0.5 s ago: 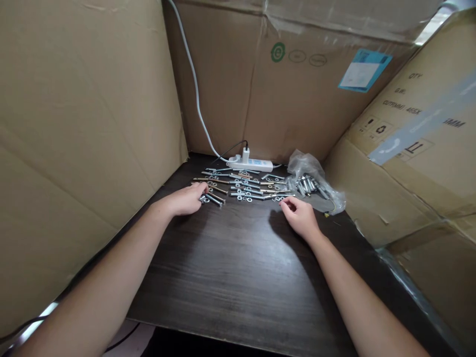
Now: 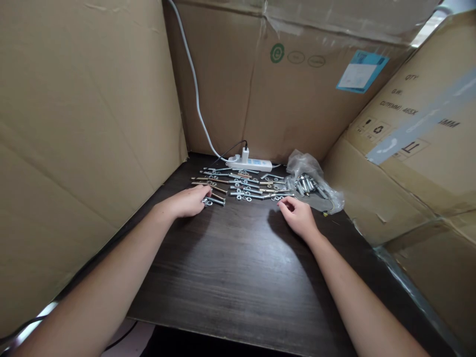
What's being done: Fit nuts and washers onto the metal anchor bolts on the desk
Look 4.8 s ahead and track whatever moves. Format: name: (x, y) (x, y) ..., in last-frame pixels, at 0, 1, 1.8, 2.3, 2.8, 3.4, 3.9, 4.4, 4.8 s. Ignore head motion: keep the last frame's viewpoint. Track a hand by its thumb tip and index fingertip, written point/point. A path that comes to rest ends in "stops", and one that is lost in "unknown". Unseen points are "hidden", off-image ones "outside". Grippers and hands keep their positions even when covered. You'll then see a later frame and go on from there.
silver anchor bolt: (216, 201) (261, 213) (261, 214) (260, 219) (259, 219) (266, 212) (263, 215) stops
metal expansion sleeve: hidden (241, 208) (249, 211) (256, 217) (262, 215) (269, 211) (266, 214) stops
silver flat washer: (209, 203) (245, 223) (245, 223) (245, 223) (245, 223) (245, 223) (243, 217) (249, 211) (250, 211)
left hand: (202, 204)/(210, 200) (240, 214)/(246, 212) (249, 218)/(247, 217) (253, 224)/(255, 224) (254, 225)/(256, 222) (240, 223)/(248, 225) (240, 219)/(240, 222) (249, 211)/(247, 216) (251, 215)/(251, 215)
right hand: (280, 205)/(279, 209) (268, 218)/(266, 217) (268, 219)/(262, 216) (260, 225)/(256, 220) (260, 221)/(261, 233) (277, 207)/(280, 223) (274, 209)/(278, 226) (272, 210)/(274, 226) (273, 210)/(273, 225)

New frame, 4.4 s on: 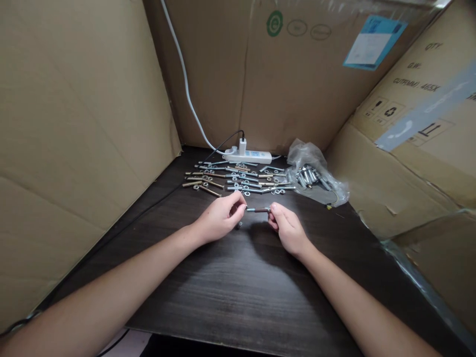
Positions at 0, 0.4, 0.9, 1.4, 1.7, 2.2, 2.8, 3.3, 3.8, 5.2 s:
silver anchor bolt: (260, 210) (260, 209) (261, 207) (258, 209) (257, 216) (267, 215) (266, 221) (258, 220) stops
metal expansion sleeve: (262, 210) (262, 209) (263, 207) (260, 210) (264, 212) (272, 216) (270, 222) hidden hidden hidden
silver flat washer: (245, 208) (246, 208) (248, 206) (251, 209) (256, 215) (261, 214) (258, 220) hidden hidden hidden
silver hex nut: (240, 224) (240, 224) (240, 224) (240, 224) (240, 224) (240, 224) (252, 219) stops
left hand: (246, 207)/(244, 212) (249, 212)/(248, 211) (247, 211)/(249, 209) (250, 214)/(249, 213) (251, 220)/(253, 220) (237, 229)/(244, 221) (249, 224)/(253, 219) (254, 221)/(246, 224) (252, 219)/(248, 220) (253, 219)/(245, 227)
right hand: (271, 205)/(274, 222) (272, 205)/(273, 222) (272, 202)/(272, 218) (269, 206)/(267, 222) (260, 216)/(256, 217) (260, 218)/(261, 218) (257, 223)/(257, 222) (256, 220)/(255, 228) stops

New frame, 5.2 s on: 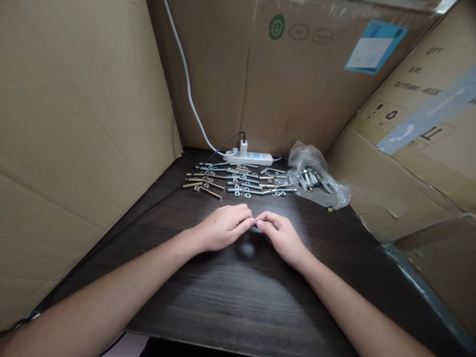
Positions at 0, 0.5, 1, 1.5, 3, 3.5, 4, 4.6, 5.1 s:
left hand: (254, 221)/(246, 229) (252, 225)/(258, 222) (255, 223)/(252, 225) (247, 226)/(257, 220) (251, 228)/(255, 225) (254, 227)/(254, 224) (249, 228)/(258, 223) stops

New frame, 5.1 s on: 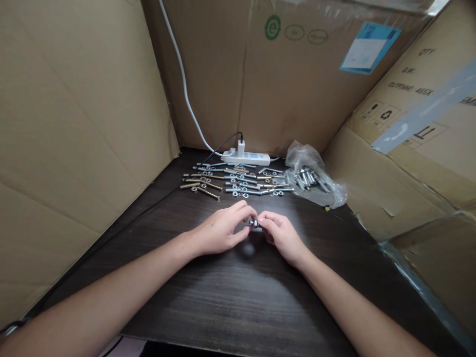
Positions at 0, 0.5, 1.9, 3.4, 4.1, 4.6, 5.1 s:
silver anchor bolt: (257, 223) (259, 227) (259, 224) (311, 174) hidden hidden hidden
metal expansion sleeve: (229, 190) (229, 190) (229, 190) (229, 190) (229, 190) (232, 196) (235, 202)
left hand: (249, 228)/(256, 225) (254, 226)/(250, 233) (252, 229)/(256, 226) (238, 218)/(244, 222) (227, 206)/(232, 208) (224, 192)/(228, 191) (228, 193)/(229, 193)
right hand: (257, 220)/(259, 231) (258, 220)/(261, 230) (258, 217)/(264, 233) (310, 172)/(309, 175) (292, 190)/(288, 189) (272, 194)/(266, 191) (255, 196)/(253, 196)

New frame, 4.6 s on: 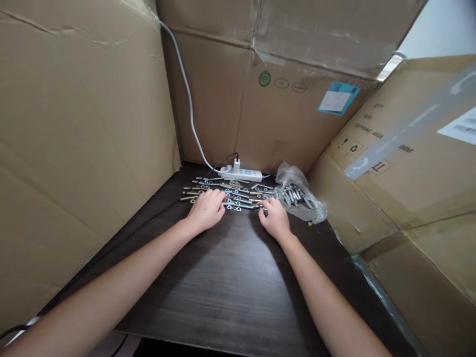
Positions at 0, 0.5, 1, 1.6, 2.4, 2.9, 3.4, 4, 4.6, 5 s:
silver anchor bolt: (246, 206) (244, 206) (246, 223) (257, 216) (254, 222) (254, 225) (254, 224) (259, 221) (257, 224) (256, 225)
metal expansion sleeve: (227, 210) (230, 216) (233, 222) (240, 215) (247, 220) (246, 225) (254, 224) hidden hidden hidden
silver flat washer: (239, 209) (239, 209) (239, 209) (239, 209) (239, 209) (239, 209) (239, 209) (239, 209) (246, 230) (249, 223)
left hand: (221, 206)/(225, 205) (224, 207)/(225, 206) (227, 222)/(228, 222) (234, 219)/(235, 218) (243, 223)/(242, 221) (248, 229)/(243, 227) (245, 227)/(246, 225) (242, 236)/(245, 229) (247, 234)/(246, 232) (248, 226)/(248, 227)
right hand: (263, 209)/(258, 206) (249, 210)/(247, 210) (255, 225)/(253, 225) (264, 221)/(261, 219) (261, 226)/(256, 223) (258, 230)/(249, 225) (257, 231)/(250, 222) (262, 225)/(259, 231) (261, 227)/(259, 233) (261, 228)/(259, 235)

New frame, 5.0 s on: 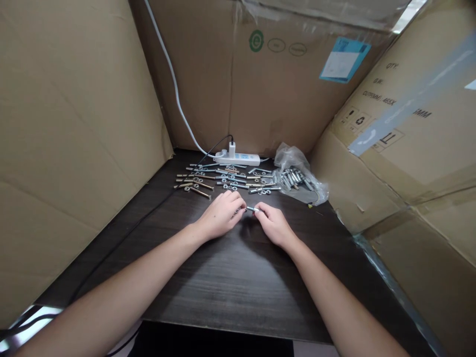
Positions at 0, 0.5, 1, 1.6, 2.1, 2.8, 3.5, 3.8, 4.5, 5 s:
silver anchor bolt: (251, 209) (251, 213) (250, 214) (254, 215) (255, 214) (262, 204) (257, 211) stops
silver flat washer: (245, 208) (246, 211) (250, 215) (249, 213) (250, 214) (259, 203) hidden hidden hidden hidden
silver hex nut: hidden hidden hidden hidden hidden hidden (247, 210) (246, 211) (247, 213) (231, 216)
small split lock washer: (235, 214) (235, 214) (235, 214) (235, 214) (243, 213) (245, 219) hidden hidden hidden hidden
left hand: (244, 211)/(244, 212) (244, 211)/(244, 212) (246, 217)/(247, 215) (238, 215)/(237, 213) (240, 215)/(240, 214) (244, 223)/(248, 219) (248, 213)/(248, 214) (245, 212)/(248, 212) (247, 216)/(247, 216) (230, 217)/(225, 211)
right hand: (257, 213)/(255, 219) (256, 216)/(256, 224) (254, 217)/(254, 224) (250, 215)/(247, 215) (250, 216)/(246, 215) (261, 204)/(257, 209) (253, 212)/(249, 212) (252, 213)/(248, 212) (251, 215)/(247, 216) (251, 215)/(250, 217)

